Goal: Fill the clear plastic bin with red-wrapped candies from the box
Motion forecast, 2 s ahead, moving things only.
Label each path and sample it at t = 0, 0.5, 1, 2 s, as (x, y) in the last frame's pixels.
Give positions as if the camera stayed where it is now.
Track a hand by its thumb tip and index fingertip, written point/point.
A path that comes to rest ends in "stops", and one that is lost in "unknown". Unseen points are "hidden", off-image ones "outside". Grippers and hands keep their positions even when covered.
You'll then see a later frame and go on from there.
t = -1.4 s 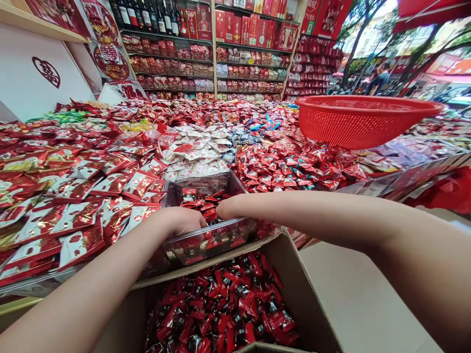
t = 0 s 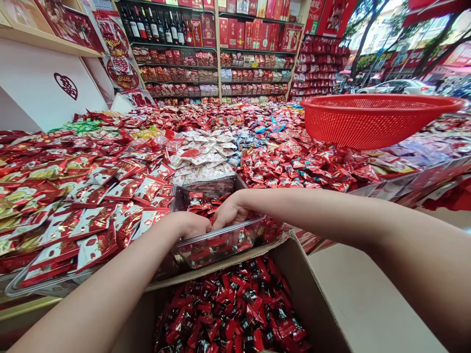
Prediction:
right hand: (212, 243)/(216, 248) (213, 242)/(212, 239) (213, 224)/(212, 223) (238, 315)/(229, 299)

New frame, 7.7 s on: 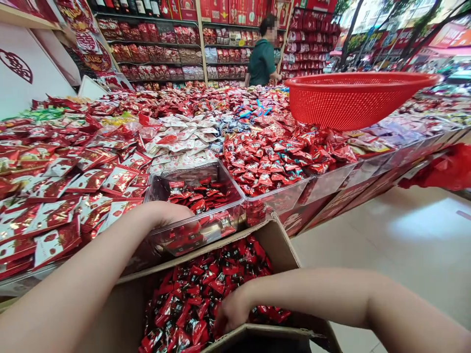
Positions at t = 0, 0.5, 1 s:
red and black wrapped candy: hidden (210, 278) (207, 263)
right hand: (231, 339)/(226, 342) (217, 297)/(205, 273) (213, 277)/(205, 259)

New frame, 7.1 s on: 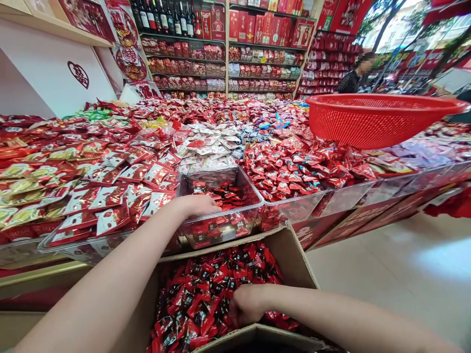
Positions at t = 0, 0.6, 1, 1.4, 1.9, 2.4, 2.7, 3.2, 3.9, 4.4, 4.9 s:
red and black wrapped candy: hidden hidden (215, 267) (217, 285) (223, 286) (221, 181) (199, 189) (193, 206) hidden hidden hidden
left hand: (222, 214)/(217, 221) (221, 197)/(223, 197) (196, 253)/(201, 243) (195, 267)/(194, 292) (207, 289)/(208, 312) (193, 292)/(200, 300) (200, 301)/(193, 322) (199, 298)/(192, 318) (201, 298)/(196, 319) stops
right hand: (243, 327)/(238, 332) (243, 349)/(232, 340) (227, 281)/(218, 278) (237, 258)/(232, 250) (218, 305)/(221, 294) (226, 188)/(223, 181) (204, 193)/(204, 191) (196, 210)/(195, 208) (203, 207)/(206, 208) (231, 206)/(234, 209) (232, 225)/(238, 221)

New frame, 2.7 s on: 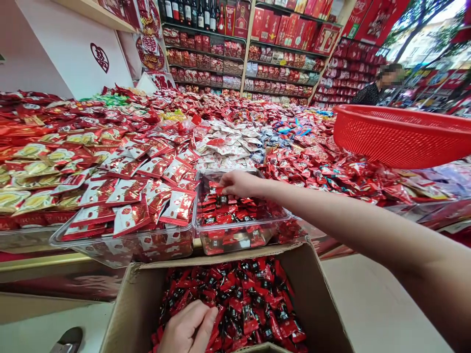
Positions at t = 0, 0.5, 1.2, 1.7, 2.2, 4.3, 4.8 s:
red and black wrapped candy: (219, 189) (210, 206) hidden hidden hidden hidden hidden
right hand: (223, 194)/(223, 192) (213, 212)/(211, 209) (222, 210)/(223, 210) (253, 213)/(255, 216) (250, 231)/(256, 228) (267, 236)/(255, 238) (260, 279)/(260, 289)

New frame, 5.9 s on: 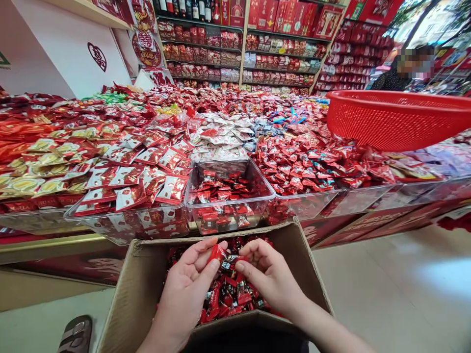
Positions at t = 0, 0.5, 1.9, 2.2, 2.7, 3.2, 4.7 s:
left hand: (221, 258)/(215, 239) (211, 251)/(215, 238) (206, 273)/(208, 272) (207, 275)/(209, 274) (208, 282)/(212, 282) (207, 287)/(212, 284) (240, 179)/(238, 163)
right hand: (239, 265)/(243, 261) (255, 265)/(248, 267) (239, 198)/(236, 201) (239, 201)/(235, 205) (238, 223)/(242, 224) (234, 212)/(240, 217) (237, 159)/(246, 162)

